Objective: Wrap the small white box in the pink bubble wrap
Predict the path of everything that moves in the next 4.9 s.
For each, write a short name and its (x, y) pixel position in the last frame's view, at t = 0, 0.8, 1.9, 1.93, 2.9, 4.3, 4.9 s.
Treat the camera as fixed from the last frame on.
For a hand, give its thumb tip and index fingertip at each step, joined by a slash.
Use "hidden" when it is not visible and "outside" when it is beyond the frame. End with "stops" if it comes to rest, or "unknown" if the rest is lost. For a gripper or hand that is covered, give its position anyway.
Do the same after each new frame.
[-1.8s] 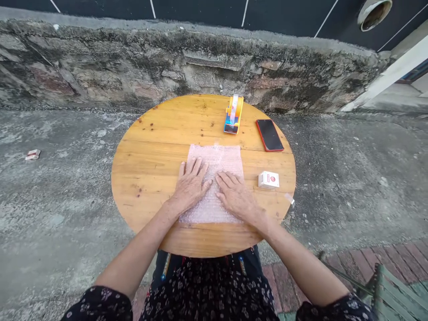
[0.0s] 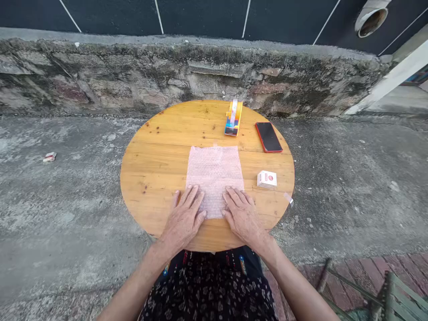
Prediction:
small white box: (267, 179) (267, 179) (267, 179) (267, 179) (216, 182) stops
left hand: (203, 210)/(204, 192) (212, 208)/(215, 190) (198, 215)/(202, 200) (198, 215)/(202, 200) (196, 216)/(197, 203) stops
right hand: (225, 210)/(222, 194) (225, 189)/(215, 178) (271, 187)/(271, 168) (271, 187)/(270, 169) (219, 189)/(212, 175) stops

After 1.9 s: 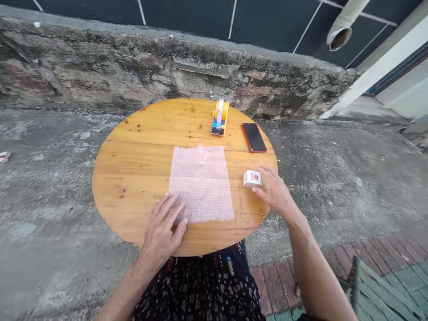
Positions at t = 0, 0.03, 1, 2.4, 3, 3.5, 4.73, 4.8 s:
small white box: (252, 178) (253, 178) (202, 183) stops
right hand: (256, 186)/(256, 168) (256, 186)/(255, 168) (205, 190)/(197, 176) stops

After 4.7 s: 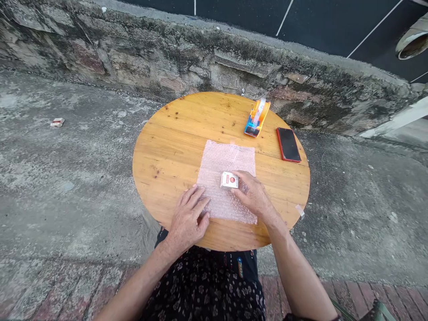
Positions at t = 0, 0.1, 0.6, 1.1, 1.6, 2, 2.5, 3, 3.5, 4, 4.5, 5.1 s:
pink bubble wrap sheet: (227, 180) (227, 180) (227, 180) (227, 180) (227, 180) (227, 180) (227, 180) (229, 178) (230, 170) (231, 174) (228, 182) (228, 181)
left hand: (205, 212)/(211, 200) (205, 212)/(211, 200) (203, 213)/(211, 199) (203, 212)/(211, 200) (203, 212)/(211, 200) (203, 212)/(211, 200) (205, 214)/(212, 205) (212, 208)/(219, 206) (220, 180)/(221, 182) (217, 193)/(222, 198) (212, 205)/(220, 209) (214, 207)/(221, 211)

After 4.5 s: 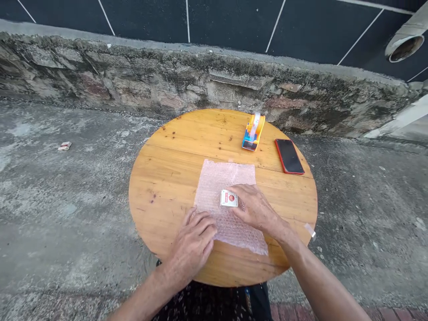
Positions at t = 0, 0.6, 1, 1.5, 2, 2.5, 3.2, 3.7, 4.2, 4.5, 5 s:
small white box: (229, 199) (228, 203) (229, 203) (229, 203) (226, 202) (225, 199) (227, 210) (227, 210) (227, 210) (226, 207) (223, 209)
pink bubble wrap sheet: (227, 202) (227, 202) (227, 191) (228, 191) (225, 191) (226, 190) (228, 197) (228, 198) (228, 197) (227, 194) (228, 193)
left hand: (211, 233)/(219, 236) (212, 236)/(220, 241) (217, 202)/(219, 205) (220, 197)/(218, 200) (216, 196)/(216, 196) (222, 221)/(234, 204) (223, 222)/(233, 211) (226, 224)/(233, 213) (225, 227)/(233, 213) (220, 230)/(230, 219) (196, 206)/(192, 197)
right hand: (236, 205)/(225, 192) (231, 211)/(224, 193) (251, 219)/(248, 198) (258, 204)/(258, 191) (232, 216)/(225, 205) (234, 211)/(226, 205) (235, 202)/(226, 198) (237, 202)/(231, 198) (240, 203)/(234, 198) (232, 226)/(219, 212) (231, 224)/(220, 214)

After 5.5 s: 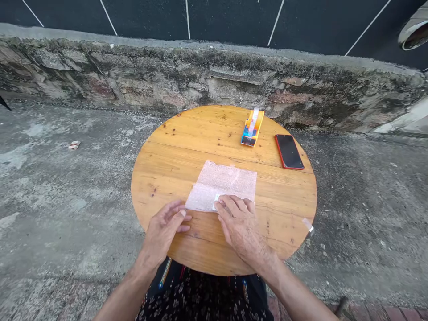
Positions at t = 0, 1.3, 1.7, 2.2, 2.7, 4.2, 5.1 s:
pink bubble wrap sheet: (223, 189) (229, 187) (231, 188) (233, 187) (226, 187) (226, 186) (231, 187)
left hand: (188, 207)/(182, 201) (213, 198)/(208, 199) (219, 196)/(213, 199) (223, 196)/(218, 198) (211, 194)/(208, 196) (213, 195)/(215, 195) (219, 190)/(212, 192)

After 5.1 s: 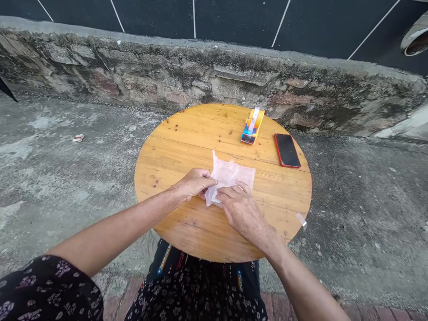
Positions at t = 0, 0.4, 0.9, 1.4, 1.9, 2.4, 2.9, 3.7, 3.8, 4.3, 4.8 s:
left hand: (218, 183)/(211, 183) (221, 184)/(217, 187) (222, 190)/(221, 193) (210, 195)/(212, 186) (208, 194)/(205, 201) (210, 189)/(206, 196) (211, 187)/(211, 191) (217, 198)/(222, 196) (217, 198)/(223, 196) (216, 212)/(225, 202) (209, 203)/(218, 199)
right hand: (226, 202)/(217, 201) (225, 202)/(217, 202) (227, 203)/(221, 198) (225, 203)/(221, 190) (225, 203)/(220, 191) (224, 202)/(218, 194) (223, 202)/(215, 196) (227, 203)/(222, 181) (226, 203)/(222, 180) (226, 202)/(222, 194) (222, 203)/(221, 198)

